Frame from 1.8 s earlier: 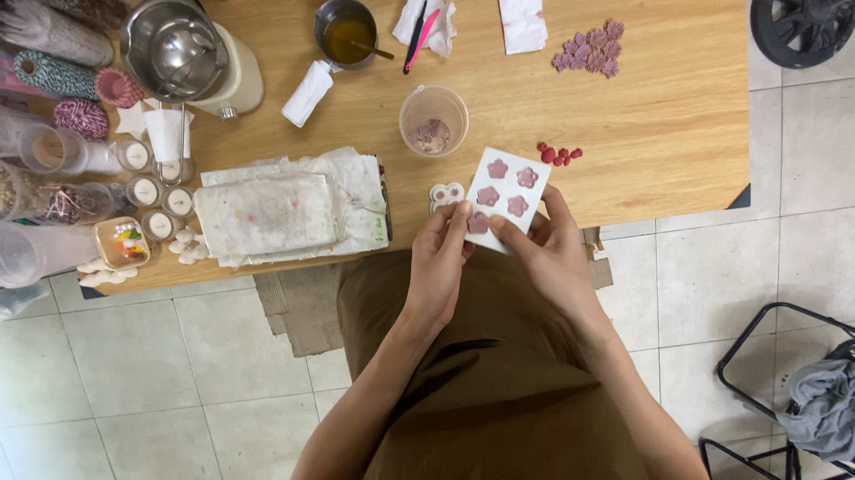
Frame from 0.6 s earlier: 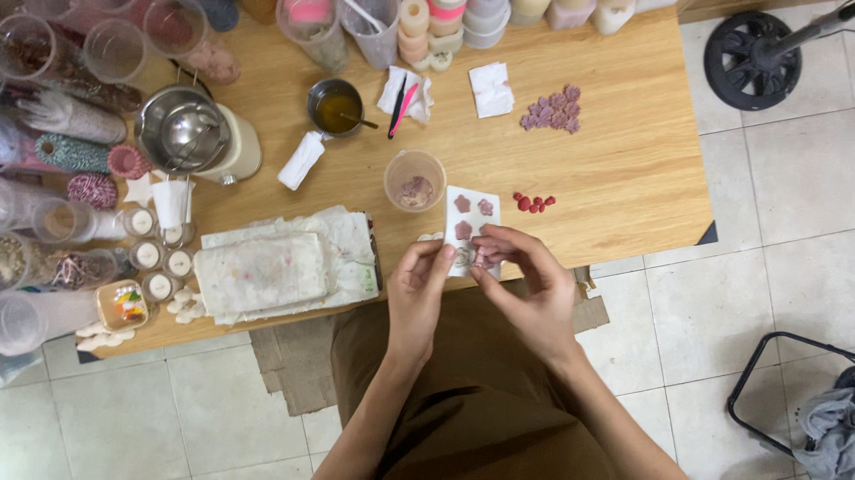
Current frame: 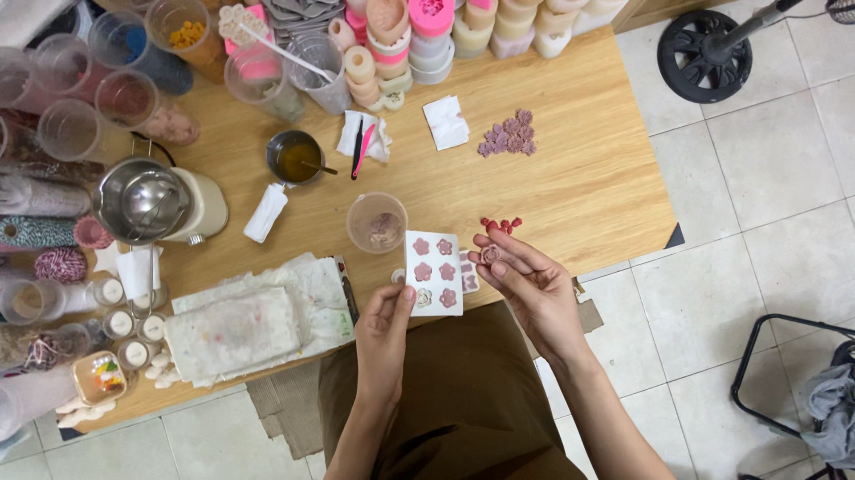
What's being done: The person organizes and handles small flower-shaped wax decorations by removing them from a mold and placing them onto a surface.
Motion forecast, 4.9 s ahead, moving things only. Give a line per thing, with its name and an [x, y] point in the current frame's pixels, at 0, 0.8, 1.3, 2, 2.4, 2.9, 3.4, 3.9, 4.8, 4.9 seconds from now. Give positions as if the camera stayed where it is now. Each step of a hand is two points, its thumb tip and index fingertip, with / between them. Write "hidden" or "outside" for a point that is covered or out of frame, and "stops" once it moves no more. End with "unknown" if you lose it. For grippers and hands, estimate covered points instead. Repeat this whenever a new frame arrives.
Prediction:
white silicone flower mold: [434, 273] [428, 286] [422, 288] [428, 287] [433, 285] [434, 282] [436, 280] [438, 280] [436, 281] [430, 280]
mauve wax flower: [490, 253] [517, 244] [539, 242] [510, 169] [505, 168] [499, 167] [500, 163] [492, 155] [484, 158] [484, 158]
mauve wax flower: [445, 247] [439, 261] [434, 263] [438, 264] [443, 260] [445, 257] [446, 256] [446, 256] [443, 252] [434, 249]
right hand: [500, 266]/[492, 229] [520, 252]/[516, 238] [532, 250]/[534, 235] [509, 182]/[511, 162] [503, 176]/[508, 142] [506, 166]/[519, 142] [505, 172]/[518, 152] [501, 163]/[511, 142] [461, 256]/[438, 249] [449, 272]/[429, 263]

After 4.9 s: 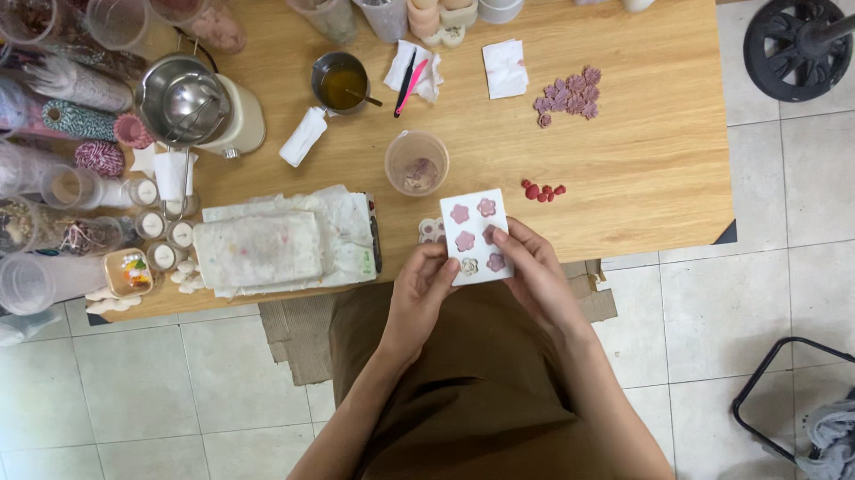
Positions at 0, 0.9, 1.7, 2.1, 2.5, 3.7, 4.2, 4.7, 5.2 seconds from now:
white silicone flower mold: [477, 237] [449, 263] [446, 263] [439, 262] [439, 261] [443, 261] [442, 264] [458, 260] [476, 267]
mauve wax flower: [465, 241] [436, 268] [433, 268] [427, 266] [427, 266] [430, 265] [429, 266] [445, 262] [463, 266]
mauve wax flower: [460, 213] [430, 243] [429, 241] [421, 239] [422, 240] [423, 239] [423, 240] [445, 237] [468, 241]
mauve wax flower: [486, 207] [460, 234] [455, 234] [449, 234] [450, 233] [451, 230] [452, 234] [473, 234] [497, 246]
left hand: [453, 264]/[455, 257] [412, 260]/[433, 248] [414, 260]/[429, 250] [406, 260]/[421, 247] [407, 260]/[421, 248] [409, 258]/[428, 250] [405, 257]/[428, 250] [427, 256]/[438, 245] [448, 253]/[460, 247]
right hand: [500, 232]/[478, 221] [451, 257]/[446, 248] [449, 264]/[446, 251] [445, 274]/[441, 262] [444, 270]/[440, 264] [450, 266]/[443, 256] [449, 270]/[441, 258] [467, 260]/[459, 252] [485, 257]/[480, 243]

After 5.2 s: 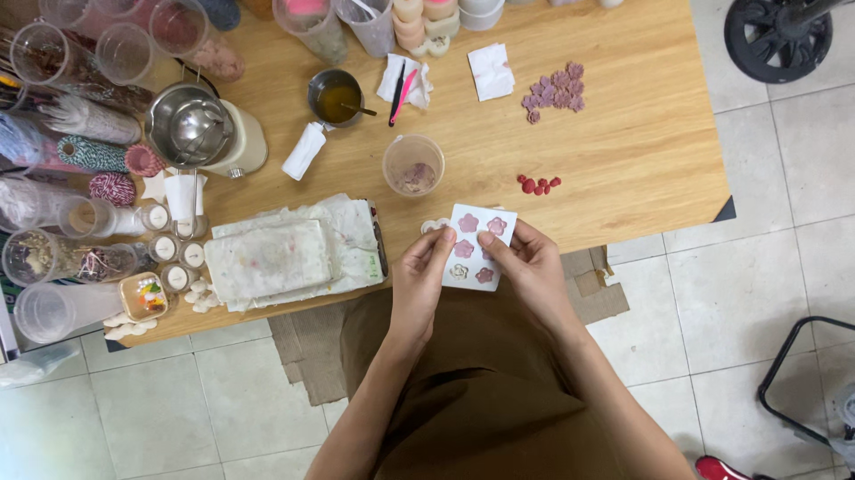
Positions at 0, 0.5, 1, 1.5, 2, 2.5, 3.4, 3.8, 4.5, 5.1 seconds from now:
mauve wax flower: [464, 248] [466, 245] [466, 250] [462, 250] [463, 249] [544, 191] [553, 124] [553, 119] [547, 116] [547, 116]
mauve wax flower: [496, 225] [499, 220] [499, 225] [486, 221] [478, 218] [482, 211] [488, 218] stops
left hand: [448, 236]/[460, 231] [446, 233]/[459, 225] [448, 236]/[464, 236] [449, 242]/[457, 241] [449, 244]/[455, 239] [447, 239]/[458, 236] [456, 238]/[464, 238] [463, 233]/[472, 234] [464, 237]/[474, 241] [460, 243]/[468, 229]
right hand: [485, 236]/[479, 225] [485, 235]/[483, 225] [485, 238]/[479, 228] [488, 238]/[506, 203] [463, 265]/[465, 234] [559, 193]/[544, 175] [563, 120]/[566, 114] [558, 132]/[565, 127] [562, 126]/[561, 117] [497, 220]/[481, 214]

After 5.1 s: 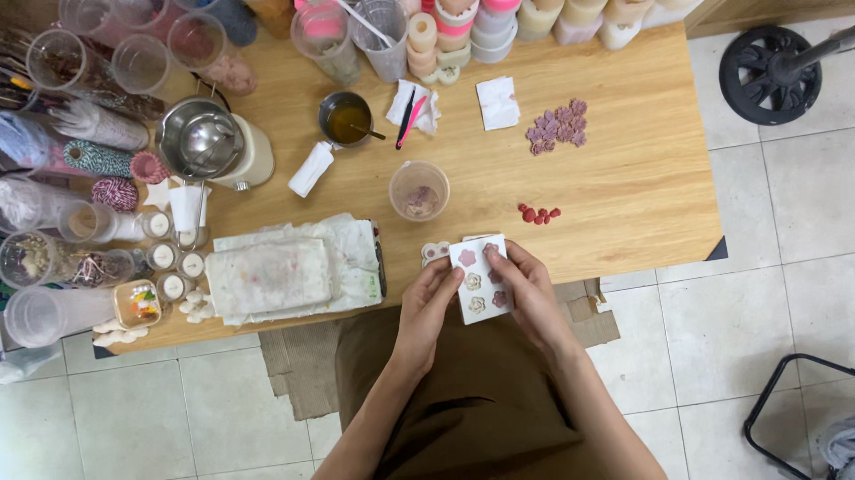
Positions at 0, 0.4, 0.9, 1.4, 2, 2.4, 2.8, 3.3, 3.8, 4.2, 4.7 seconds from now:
white silicone flower mold: [482, 279] [460, 292] [449, 287] [451, 286] [453, 293] [450, 299] [437, 291] [438, 295] [441, 283] [435, 274] [445, 280]
mauve wax flower: [466, 257] [443, 276] [433, 273] [433, 270] [438, 277] [436, 278] [426, 273] [431, 271] [440, 270] [526, 230] [572, 185]
mauve wax flower: [490, 249] [473, 268] hidden hidden hidden hidden hidden hidden hidden [441, 251] [455, 258]
left hand: [457, 273]/[464, 259] [429, 267]/[441, 268] [416, 264]/[430, 256] [416, 258]/[434, 249] [420, 258]/[440, 257] [421, 261]/[438, 265] [415, 260]/[425, 260] [416, 263]/[427, 261] [415, 264]/[425, 259] [397, 262]/[410, 259] [412, 258]/[423, 259]
right hand: [493, 252]/[478, 245] [458, 269]/[453, 262] [452, 263]/[447, 264] [456, 260]/[451, 262] [460, 259]/[451, 258] [451, 260]/[444, 264] [435, 279]/[435, 258] [433, 280]/[437, 259] [439, 280]/[443, 258] [539, 234]/[528, 222] [564, 193]/[576, 179]

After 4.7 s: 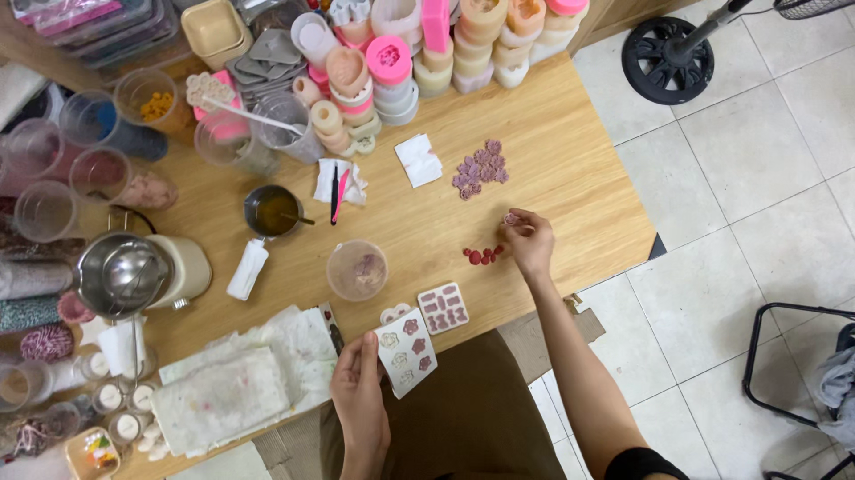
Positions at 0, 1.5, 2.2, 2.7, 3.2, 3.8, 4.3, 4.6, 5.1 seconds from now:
white silicone flower mold: [405, 352] [410, 352] [415, 361] [395, 330] [391, 350] [395, 364] [395, 368] [394, 367] [404, 363]
mauve wax flower: [509, 219] [484, 194] stops
mauve wax flower: [410, 327] [419, 329] [418, 331] [384, 298] [372, 320] [384, 344] [384, 340] [384, 340] [391, 334]
left hand: [367, 339]/[379, 336] [378, 339]/[389, 335] [373, 342]/[387, 339] [337, 329]/[348, 307] [343, 335]/[359, 320] [368, 339]/[381, 335] [358, 335]/[377, 322] [360, 333]/[375, 321] [371, 328]/[381, 322]
right hand: [504, 227]/[512, 212] [483, 196]/[496, 181] [465, 244]/[468, 233] [419, 306]/[403, 294] [408, 321]/[394, 313] [395, 330]/[393, 333] [395, 325]/[392, 335] [397, 325]/[392, 334] [403, 323]/[400, 334]

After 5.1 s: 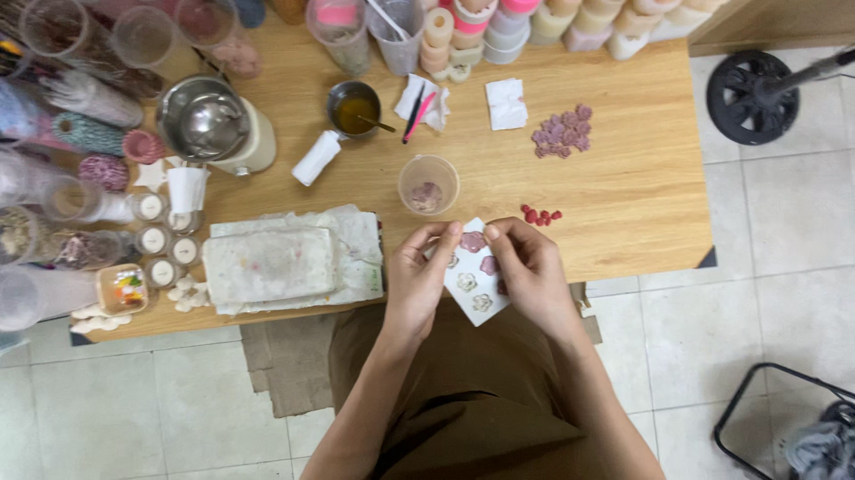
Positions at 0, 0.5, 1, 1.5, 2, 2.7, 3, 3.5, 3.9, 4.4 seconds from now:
white silicone flower mold: [477, 272] [474, 274] [478, 274] [468, 267] [469, 265] [471, 251] [476, 255] [467, 270] [483, 265] [483, 268]
mauve wax flower: [472, 241] [467, 240] [469, 241] [464, 242] [464, 246] [456, 252] [479, 259] [601, 164] [583, 140] [582, 134]
left hand: [455, 230]/[462, 229] [449, 228]/[464, 232] [452, 229]/[467, 231] [446, 226]/[457, 226] [446, 230]/[458, 221] [429, 223]/[454, 211] [440, 229]/[462, 218] [430, 237]/[452, 230] [449, 232]/[466, 228] [450, 235]/[465, 231]
right hand: [490, 232]/[480, 244] [486, 232]/[477, 245] [486, 232]/[476, 244] [479, 232]/[475, 239] [473, 241]/[474, 229] [450, 272]/[470, 232] [462, 275]/[480, 251] [589, 167]/[603, 159] [572, 154]/[599, 134] [572, 150]/[597, 132]

